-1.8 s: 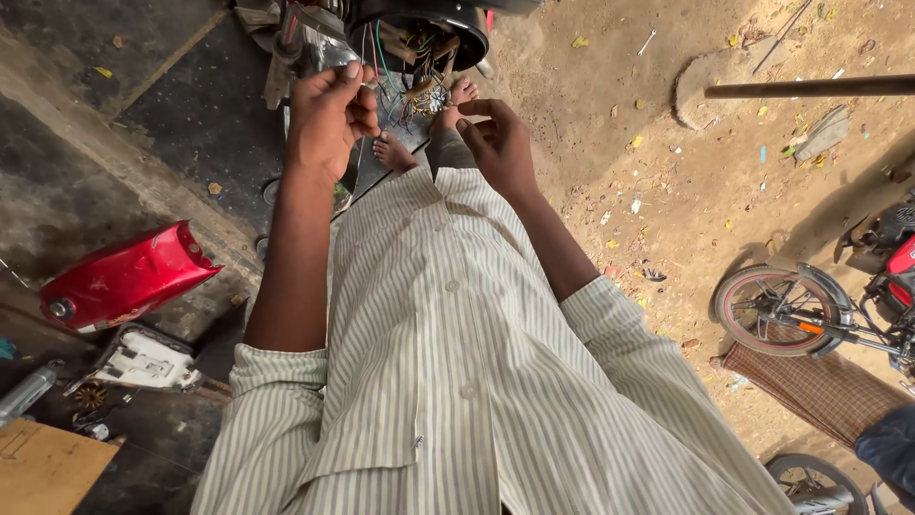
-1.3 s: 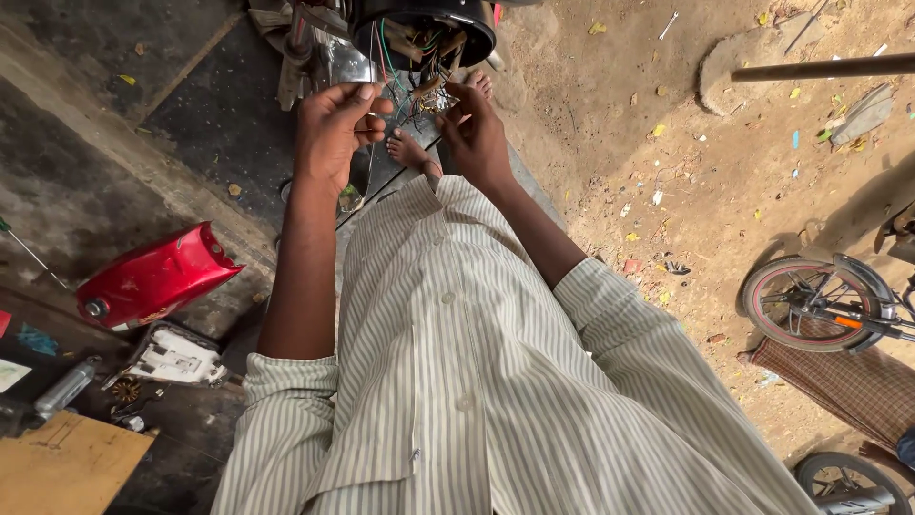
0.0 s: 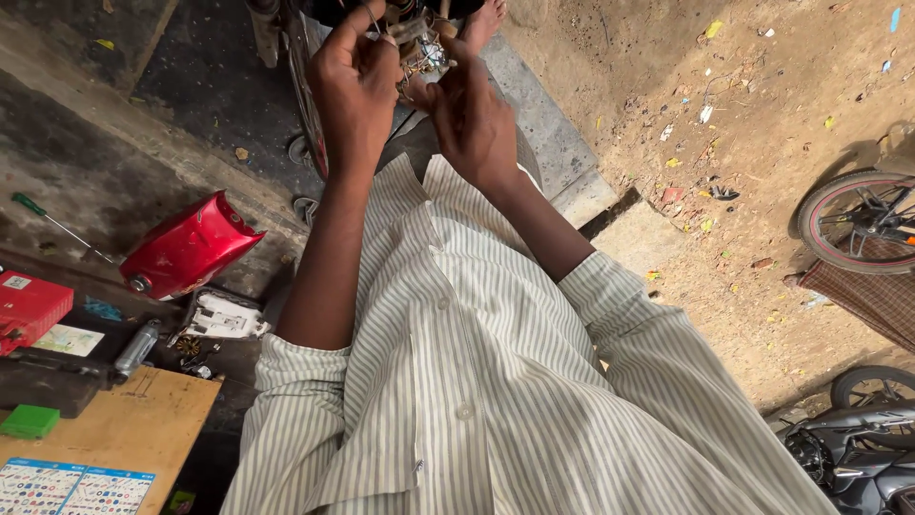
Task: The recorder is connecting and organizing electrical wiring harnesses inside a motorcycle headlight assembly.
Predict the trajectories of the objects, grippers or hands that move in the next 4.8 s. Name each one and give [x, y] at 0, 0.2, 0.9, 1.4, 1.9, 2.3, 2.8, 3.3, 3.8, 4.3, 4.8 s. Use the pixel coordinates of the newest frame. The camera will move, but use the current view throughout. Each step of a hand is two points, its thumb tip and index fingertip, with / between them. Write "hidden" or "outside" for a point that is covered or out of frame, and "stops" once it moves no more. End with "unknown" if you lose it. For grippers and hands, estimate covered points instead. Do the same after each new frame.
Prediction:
multicolored wiring harness with connectors and bulb socket: [415, 37] [425, 33] [426, 43] [419, 48] [436, 60] [460, 70] [472, 77] [444, 73] [436, 62] stops
left hand: [389, 40]/[389, 11] [399, 44]/[392, 8] outside/[382, 28] outside/[366, 35] [347, 27]/[357, 39] [386, 68]/[388, 84] [430, 80]/[424, 67] [395, 80]/[397, 76] [386, 82]/[375, 47] [361, 71]/[368, 62] [346, 73]/[370, 80]
right hand: [430, 97]/[445, 38] [451, 88]/[474, 33] [461, 82]/[472, 40] [442, 79]/[471, 35] [479, 46]/[462, 39] [479, 39]/[476, 51] [483, 41]/[472, 54] [491, 45]/[483, 45] [483, 40]/[477, 38] [479, 49]/[479, 51] [483, 50]/[483, 52]

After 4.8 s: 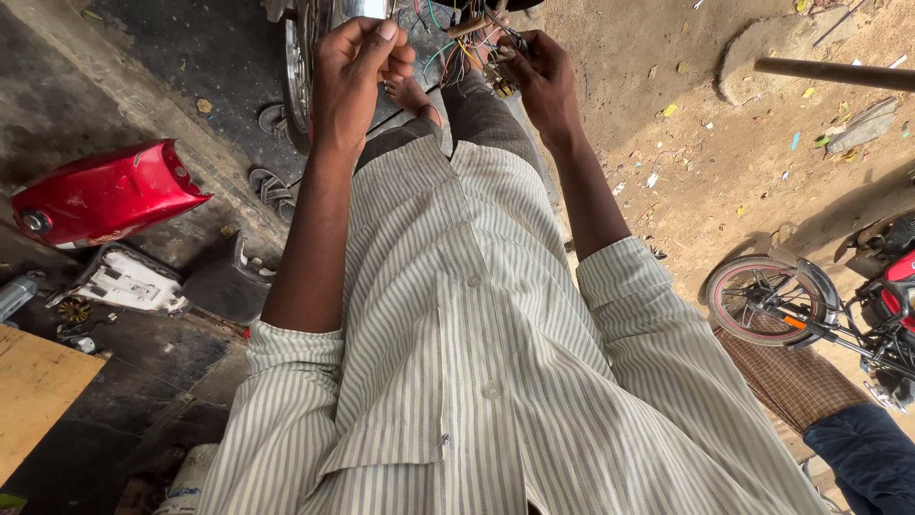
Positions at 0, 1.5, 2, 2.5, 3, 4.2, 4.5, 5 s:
multicolored wiring harness with connectors and bulb socket: [465, 39] [468, 22] [461, 20] [468, 27] [465, 35] [450, 46] [451, 45] [466, 37]
left hand: [388, 24]/[405, 40] [401, 34]/[405, 55] [432, 56]/[424, 65] [444, 42]/[429, 61] [428, 32]/[408, 32] [424, 53]/[413, 39] [414, 51]/[419, 38] [444, 38]/outside
right hand: [508, 49]/[505, 52] [454, 106]/[467, 67] [471, 56]/outside [448, 110]/[476, 27] [446, 113]/[470, 34] [469, 98]/[485, 39] [459, 89]/[487, 25] [462, 105]/[474, 35]

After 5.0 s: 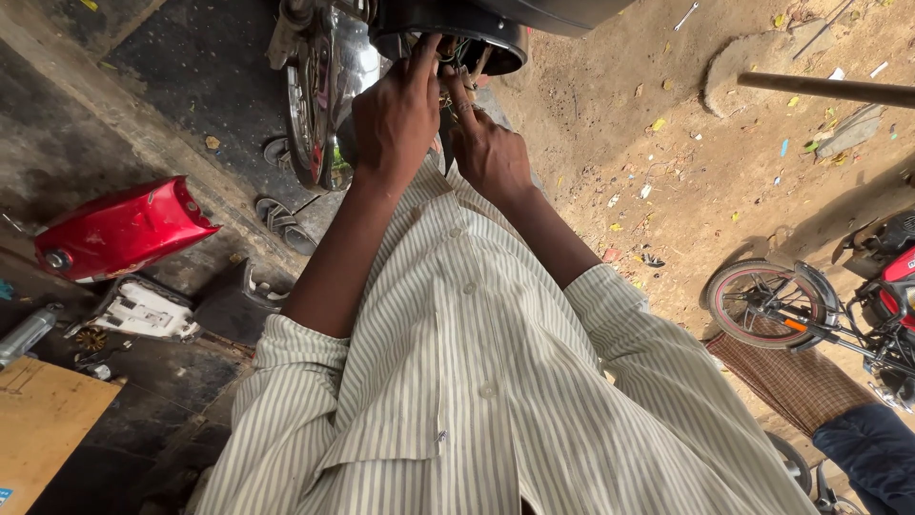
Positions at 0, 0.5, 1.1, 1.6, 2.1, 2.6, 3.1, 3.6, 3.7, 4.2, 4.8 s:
multicolored wiring harness with connectors and bulb socket: [450, 74] [446, 74] [430, 63] [428, 70] [443, 69] [449, 68] [465, 49] [454, 50] [454, 48] [457, 65] [456, 52]
left hand: [431, 76]/[423, 41] [426, 54]/[419, 37] [397, 68]/[396, 60] [410, 64]/[394, 43] [409, 39]/[397, 71] [444, 40]/[429, 57] [455, 21]/[437, 35] [438, 6]/[426, 30] [435, 7]/[423, 31] [431, 7]/[420, 22] [435, 15]/[426, 32]
right hand: [450, 134]/[457, 73] [454, 131]/[460, 69] [443, 122]/[461, 59] [443, 108]/[452, 44] [445, 112]/[483, 47] [429, 149]/[455, 68] [424, 129]/[445, 62] [464, 106]/[485, 70] [477, 93]/[506, 64] [460, 117]/[468, 99] [482, 59]/[493, 51]

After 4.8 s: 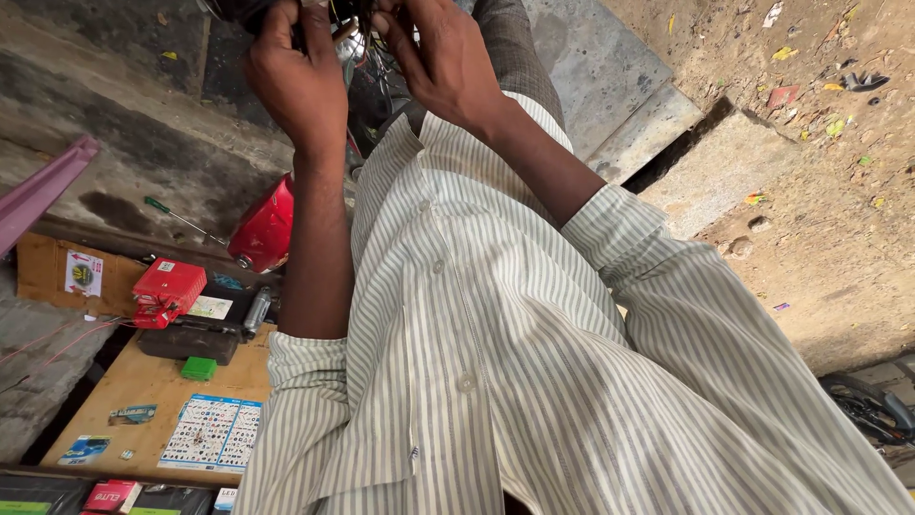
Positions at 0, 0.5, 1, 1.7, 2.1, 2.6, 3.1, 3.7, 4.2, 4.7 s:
multicolored wiring harness with connectors and bulb socket: [352, 31] [390, 36] [390, 44] [384, 56] [397, 52] [379, 43] [371, 38] [399, 48] [390, 36] [391, 35]
left hand: [310, 2]/[318, 22] [381, 47]/[362, 27] [352, 30]/[345, 48] [355, 56]/[342, 60] [388, 55]/[375, 63] [348, 44]/[353, 66] [327, 48]/[351, 79] [342, 60]/[339, 59] unknown
right hand: [378, 26]/[386, 9] [421, 8]/outside [392, 64]/[416, 4] [405, 44]/[408, 26] [413, 46]/[414, 36] [414, 28]/[425, 4] [393, 36]/[399, 20] [441, 17]/[444, 36] [416, 63]/[411, 40] [414, 44]/[414, 14]

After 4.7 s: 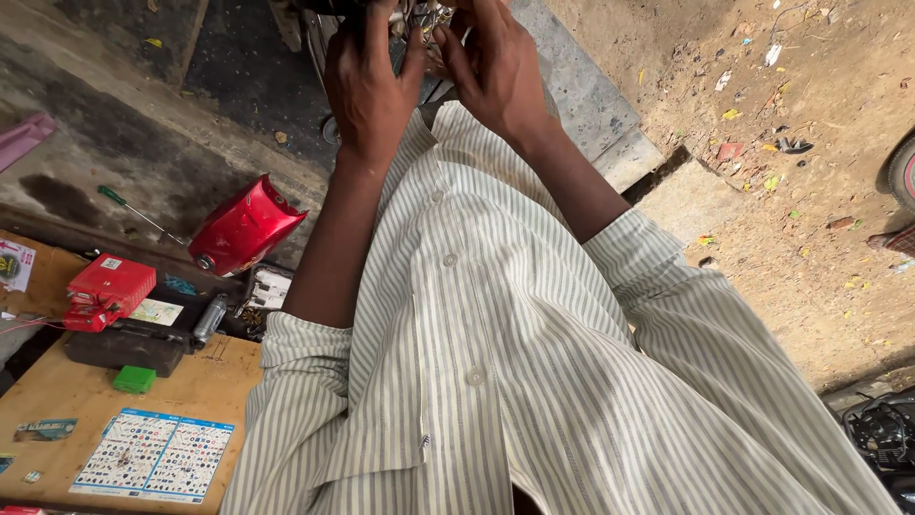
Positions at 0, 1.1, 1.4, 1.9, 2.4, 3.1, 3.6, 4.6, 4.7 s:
multicolored wiring harness with connectors and bulb socket: [420, 20] [405, 41] [415, 43] [392, 34] [387, 29] [386, 46] [394, 51] [408, 51] [407, 50]
left hand: [419, 25]/outside [372, 29]/[354, 7] [384, 45]/outside [398, 42]/outside [394, 58]/[335, 17] [352, 46]/[346, 46] [348, 48]/[343, 44] [368, 35]/[374, 54] unknown
right hand: [443, 31]/[447, 2] [422, 30]/[429, 16] [452, 14]/outside [411, 51]/[384, 20] [425, 21]/outside [414, 30]/[400, 3] [435, 9]/[424, 6] unknown

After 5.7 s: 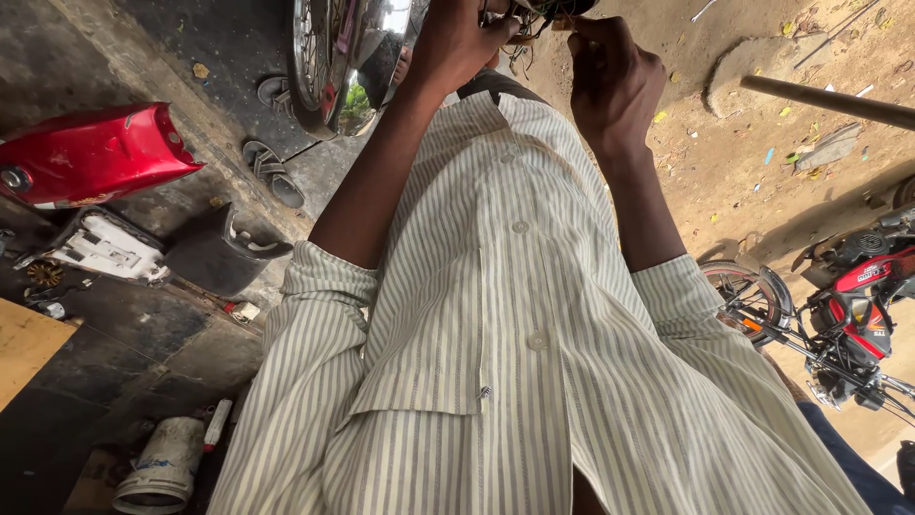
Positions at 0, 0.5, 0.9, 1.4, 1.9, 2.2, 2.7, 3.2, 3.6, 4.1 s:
multicolored wiring harness with connectors and bulb socket: [529, 23] [530, 9] [541, 19] [521, 16] [524, 1] [529, 4] outside outside [539, 3] [541, 6]
left hand: [517, 17]/[503, 17] [513, 6]/outside unknown
right hand: [578, 35]/[581, 31] [572, 38]/[580, 45] [535, 44]/[541, 44] [541, 50]/[561, 25] [490, 60]/outside [506, 47]/outside [503, 80]/[530, 9] [564, 30]/outside [541, 43]/[552, 30] [540, 61]/[572, 24]

